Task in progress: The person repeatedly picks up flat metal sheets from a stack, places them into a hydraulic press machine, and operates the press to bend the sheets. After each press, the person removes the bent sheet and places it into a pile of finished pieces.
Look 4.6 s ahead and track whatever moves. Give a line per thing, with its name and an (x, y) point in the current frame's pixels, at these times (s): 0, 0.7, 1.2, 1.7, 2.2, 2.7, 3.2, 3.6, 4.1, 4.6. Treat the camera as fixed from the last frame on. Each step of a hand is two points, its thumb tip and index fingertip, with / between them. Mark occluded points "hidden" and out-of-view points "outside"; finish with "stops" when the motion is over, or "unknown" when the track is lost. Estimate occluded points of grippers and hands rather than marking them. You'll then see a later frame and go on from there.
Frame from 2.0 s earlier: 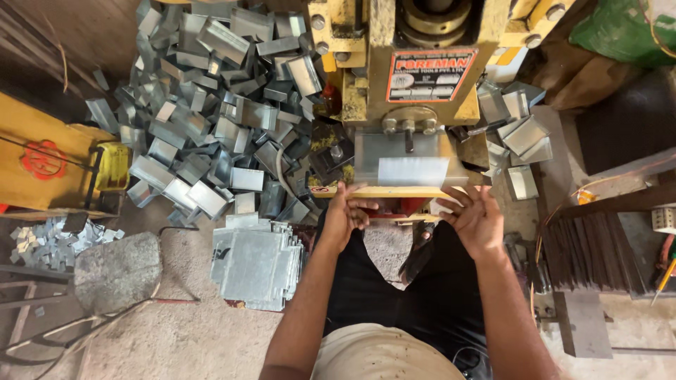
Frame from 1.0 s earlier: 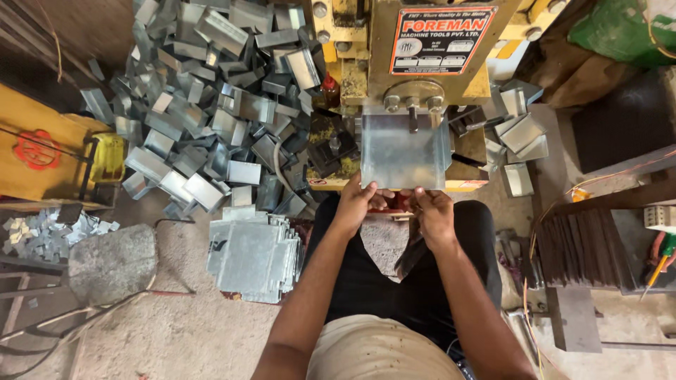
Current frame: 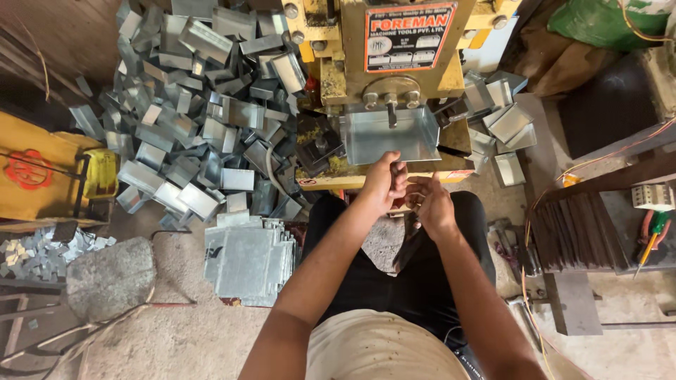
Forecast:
galvanized metal sheet: (390, 137) (388, 142) (390, 133) (392, 130) (399, 187) (527, 65) hidden hidden hidden hidden
galvanized metal sheet: (243, 261) (243, 261) (243, 261) (243, 261) (243, 261) (243, 261) (240, 265) (252, 227) (397, 171) (392, 154)
left hand: (397, 153)/(398, 170) (369, 175)/(347, 148) (366, 164)/(344, 145) (371, 164)/(334, 139) (373, 242)/(364, 218) (276, 262)/(259, 251) (239, 282)/(240, 297) (250, 248)/(249, 250) (358, 186)/(366, 188) (353, 164)/(358, 162)
right hand: (439, 173)/(412, 179) (404, 170)/(433, 143) (408, 161)/(431, 133) (409, 156)/(442, 128) (445, 180)/(443, 174) (546, 147)/(525, 136) (468, 179)/(455, 176) (435, 193)/(421, 191) (433, 196)/(434, 178) (436, 172)/(442, 152)

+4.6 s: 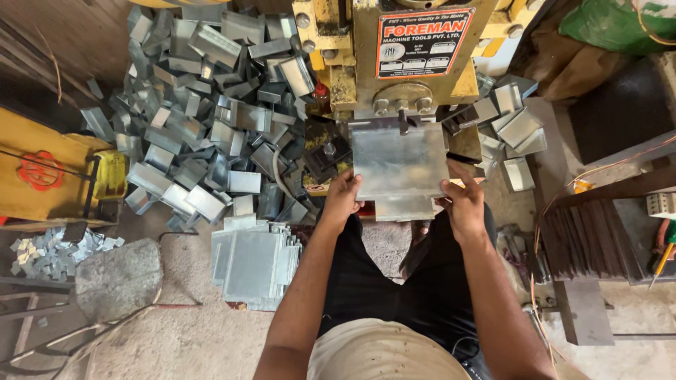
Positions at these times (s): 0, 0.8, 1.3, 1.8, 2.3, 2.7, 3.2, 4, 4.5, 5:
galvanized metal sheet: (399, 166) (403, 158) (401, 169) (400, 172) (405, 159) (401, 160) (402, 155) (395, 158) (399, 155) (399, 147)
left hand: (359, 174)/(364, 171) (335, 173)/(371, 170) (380, 193)/(377, 182) (367, 202)/(365, 188) (359, 184)/(367, 182) (345, 181)/(364, 187) (353, 182)/(397, 194) (359, 185)/(362, 177) (382, 213)/(388, 209) (403, 168)/(408, 184)
right hand: (443, 183)/(448, 162) (468, 151)/(449, 157) (454, 230)/(442, 223) (450, 201)/(447, 191) (468, 180)/(445, 178) (472, 176)/(447, 177) (454, 153)/(446, 152) (409, 193)/(402, 194) (412, 190)/(403, 195) (432, 197)/(423, 200)

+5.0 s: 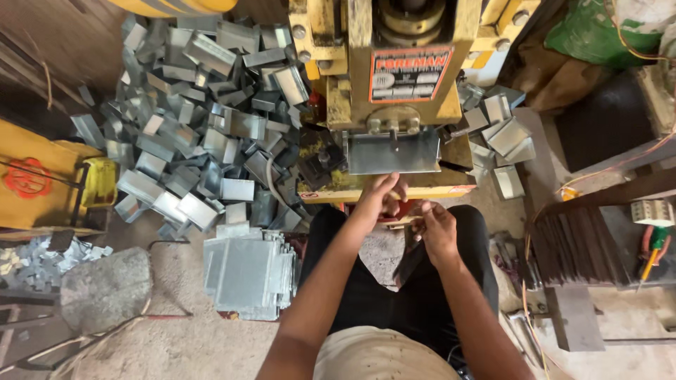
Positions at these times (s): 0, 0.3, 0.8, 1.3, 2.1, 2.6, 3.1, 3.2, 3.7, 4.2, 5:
galvanized metal sheet: (393, 153) (394, 148) (421, 214) (392, 154) (392, 151) (389, 163) (491, 184) (533, 120) (519, 141) stops
galvanized metal sheet: (243, 272) (243, 272) (243, 272) (243, 272) (243, 272) (243, 272) (243, 272) (243, 272) (228, 288) (244, 252) (399, 176)
left hand: (396, 174)/(402, 189) (394, 155)/(400, 181) (386, 202)/(397, 212) (364, 184)/(356, 172) (364, 179)/(342, 162) (365, 200)/(339, 169) (270, 258)/(251, 248) (270, 282)/(250, 264) (235, 302)/(233, 314) (233, 280)/(220, 277) (357, 204)/(352, 189)
right hand: (426, 203)/(417, 206) (443, 189)/(422, 192) (475, 178)/(435, 185) (408, 185)/(432, 152) (415, 173)/(432, 152) (424, 179)/(429, 167) (543, 192)/(530, 191) (565, 174)/(544, 159) (471, 200)/(454, 191) (417, 227)/(405, 223) (438, 210)/(444, 189)

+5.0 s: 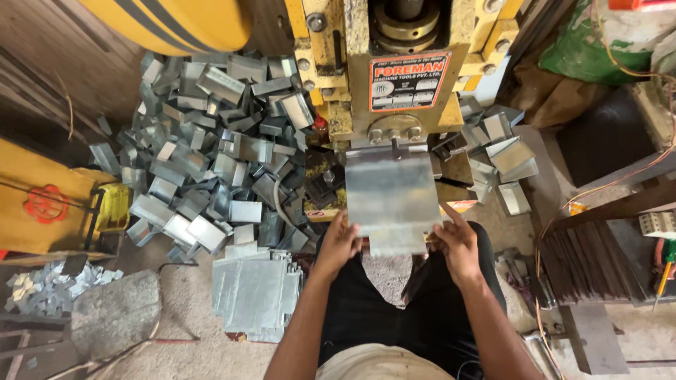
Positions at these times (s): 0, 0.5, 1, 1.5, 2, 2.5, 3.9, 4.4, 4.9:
galvanized metal sheet: (392, 197) (392, 194) (395, 191) (414, 186) (388, 193) (392, 193) (385, 184) (388, 181) (392, 168)
left hand: (358, 225)/(352, 211) (341, 210)/(359, 209) (333, 211)/(366, 210) (375, 238)/(410, 221) (361, 216)/(354, 214) (355, 215)/(365, 215) (363, 211)/(363, 206) (363, 214)/(365, 208) (390, 212)/(393, 216)
right hand: (437, 229)/(442, 207) (445, 210)/(439, 199) (453, 182)/(439, 178) (439, 211)/(440, 202) (461, 214)/(462, 209) (460, 204)/(429, 203) (409, 216)/(402, 219) (407, 213)/(399, 216) (421, 216)/(410, 215)

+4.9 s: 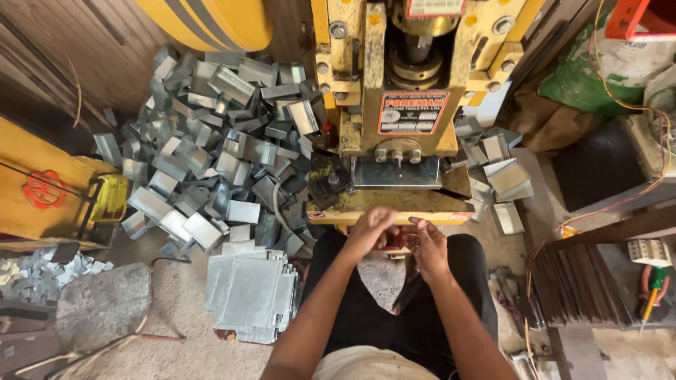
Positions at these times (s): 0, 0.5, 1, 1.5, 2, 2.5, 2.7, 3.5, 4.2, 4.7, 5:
galvanized metal sheet: (396, 172) (414, 225) (392, 176) (394, 177) (397, 179) (387, 190) (401, 232) hidden hidden hidden hidden
galvanized metal sheet: (248, 292) (248, 292) (248, 292) (248, 292) (248, 292) (248, 292) (248, 292) (248, 292) (246, 283) (252, 288) (247, 256)
left hand: (391, 213)/(394, 218) (385, 225)/(388, 241) (367, 206)/(354, 184) (362, 203)/(356, 187) (368, 201)/(348, 179) (368, 226)/(347, 205) (374, 276)/(366, 257) (265, 323)/(249, 303) (226, 305)/(215, 326) (220, 304)/(210, 319) (230, 268)/(213, 267)
right hand: (421, 221)/(409, 220) (460, 211)/(431, 204) (410, 202)/(428, 176) (412, 200)/(429, 176) (413, 200)/(432, 178) (419, 207)/(429, 194) (444, 234)/(441, 231) (477, 215)/(458, 209) (422, 227)/(408, 226) (417, 231)/(402, 228) (395, 239)/(381, 240)

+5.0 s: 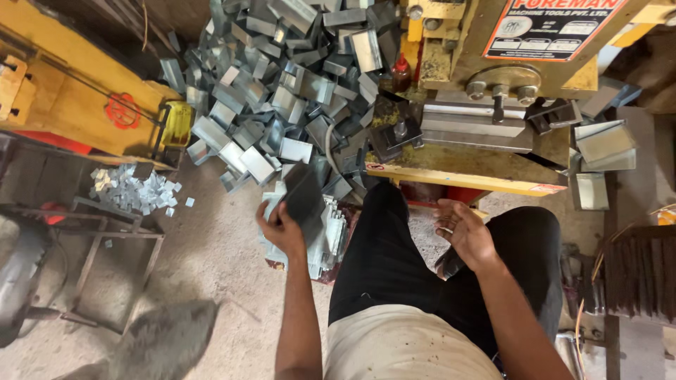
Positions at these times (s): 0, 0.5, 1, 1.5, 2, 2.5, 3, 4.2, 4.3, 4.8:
galvanized metal sheet: (301, 201) (418, 193) (471, 175) (465, 157) (475, 146) (502, 156) (463, 157) (478, 136) (478, 136) (476, 148)
left hand: (281, 208)/(266, 206) (364, 172)/(366, 171) (417, 196)/(422, 182) (408, 171)/(420, 167) (394, 163)/(421, 167) (417, 182)/(448, 174) (421, 165)/(423, 168) (395, 164)/(422, 166) (395, 165)/(427, 168) (430, 176)/(439, 176)
right hand: (459, 206)/(441, 204) (461, 228)/(455, 220) (501, 218)/(500, 200) (512, 192)/(518, 173) (559, 184)/(526, 166) (529, 194)/(529, 174) (541, 198)/(536, 188) (564, 176)/(513, 169) (555, 154)/(511, 157) (484, 189)/(481, 189)

